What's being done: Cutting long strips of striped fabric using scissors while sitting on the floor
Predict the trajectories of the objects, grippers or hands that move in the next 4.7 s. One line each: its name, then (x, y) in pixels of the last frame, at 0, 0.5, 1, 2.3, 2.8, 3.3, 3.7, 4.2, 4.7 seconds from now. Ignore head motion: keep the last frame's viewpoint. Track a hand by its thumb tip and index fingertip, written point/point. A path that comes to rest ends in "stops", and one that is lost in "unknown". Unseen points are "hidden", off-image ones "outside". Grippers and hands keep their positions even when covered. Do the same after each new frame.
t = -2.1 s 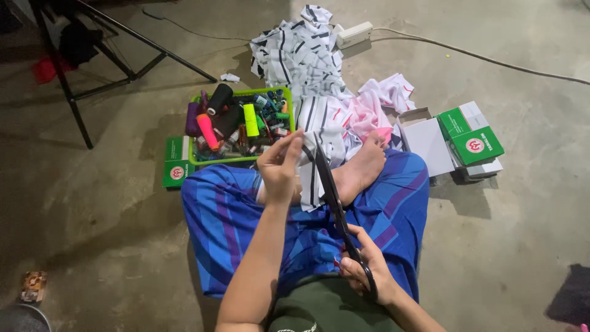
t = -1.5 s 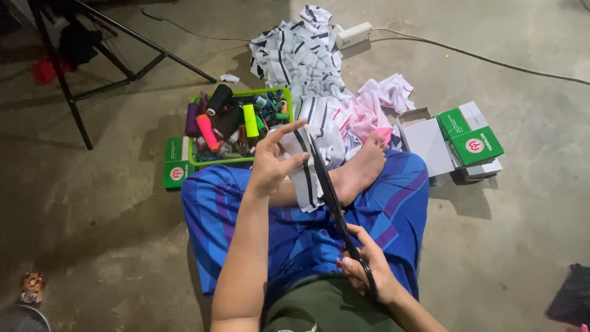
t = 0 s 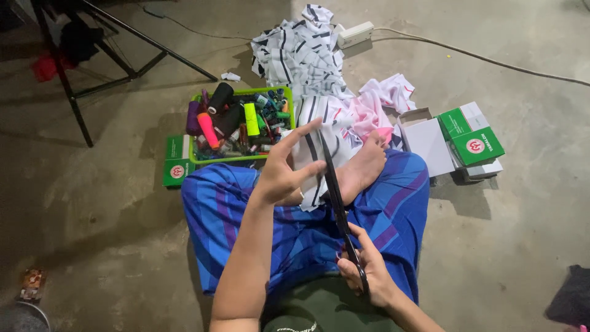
left hand: (323, 165)/(320, 123) (323, 170)/(321, 123) (323, 160)/(322, 123) (324, 168)/(318, 121) (318, 151)/(318, 123) (321, 172)/(318, 119) (319, 171)/(316, 118) (318, 167)/(318, 119) (321, 174)/(315, 119)

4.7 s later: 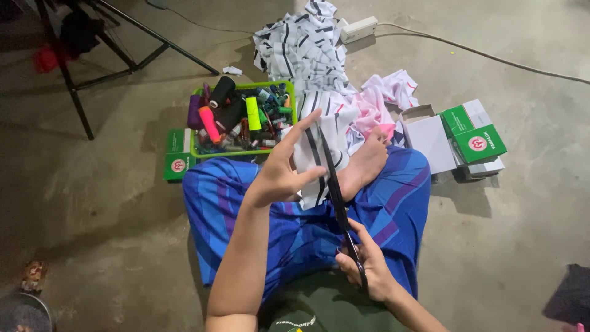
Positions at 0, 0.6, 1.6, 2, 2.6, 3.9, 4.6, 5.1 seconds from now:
left hand: (324, 169)/(318, 113) (313, 155)/(310, 119) (311, 148)/(314, 121) (322, 169)/(320, 117) (318, 159)/(320, 122) (328, 177)/(313, 121) (318, 158)/(316, 125) (324, 171)/(311, 118)
right hand: (337, 257)/(341, 220) (338, 259)/(340, 222) (337, 262)/(343, 223) (344, 268)/(342, 223) (338, 262)/(341, 224) (342, 266)/(342, 222) (339, 259)/(342, 222) (344, 269)/(342, 224)

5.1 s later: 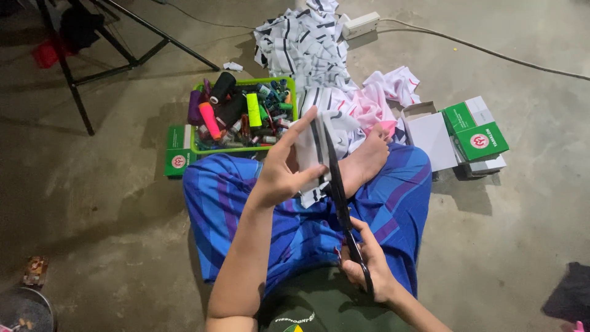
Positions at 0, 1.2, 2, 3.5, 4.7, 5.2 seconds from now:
left hand: (324, 167)/(313, 114) (321, 160)/(309, 110) (330, 164)/(316, 114) (313, 147)/(309, 118) (301, 139)/(310, 132) (298, 141)/(302, 125)

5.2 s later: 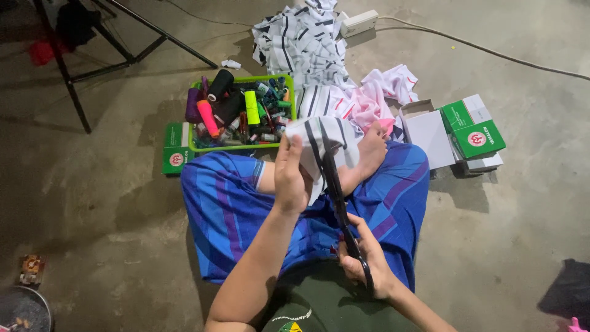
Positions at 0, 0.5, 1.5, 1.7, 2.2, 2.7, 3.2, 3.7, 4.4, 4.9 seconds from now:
large black scissors: (339, 205) (341, 202) (340, 202) (340, 202) (341, 201) (340, 202) (340, 201) (341, 199) (343, 194) (341, 189)
white fabric strip with black stripe: (318, 151) (316, 151) (319, 154) (319, 154) (313, 157) (314, 157) (318, 152) (322, 157) (327, 170) (331, 179)
left hand: (297, 138)/(300, 122) (299, 140)/(310, 128) (302, 145)/(312, 128) (304, 145)/(314, 127) (313, 147)/(299, 140) (315, 144)/(304, 114) (311, 138)/(316, 127) (314, 145)/(321, 132) (324, 163)/(327, 155) (327, 168)/(332, 159)
right hand: (343, 260)/(341, 216) (345, 259)/(340, 215) (341, 260)/(340, 216) (338, 255)/(342, 217) (338, 252)/(342, 215) (340, 257)/(341, 217) (340, 257)/(339, 215) (338, 256)/(338, 211) (339, 244)/(344, 208) (334, 235)/(337, 208)

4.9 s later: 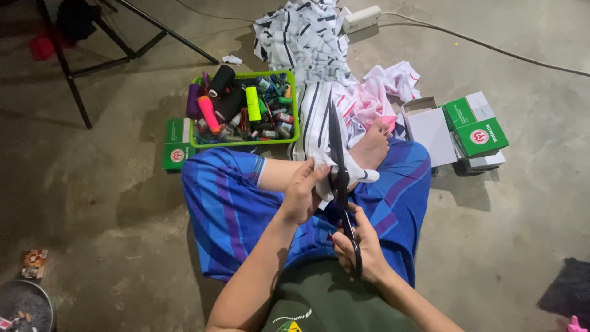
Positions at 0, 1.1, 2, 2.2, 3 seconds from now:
large black scissors: (342, 187) (374, 169) stops
white fabric strip with black stripe: (332, 177) (343, 201) hidden hidden (306, 77)
left hand: (328, 166)/(333, 157) (335, 198)/(341, 187) (307, 161)/(306, 151) (306, 160)/(306, 151) (311, 165)/(309, 161)
right hand: (334, 233)/(338, 206) (358, 224)/(366, 181) unknown

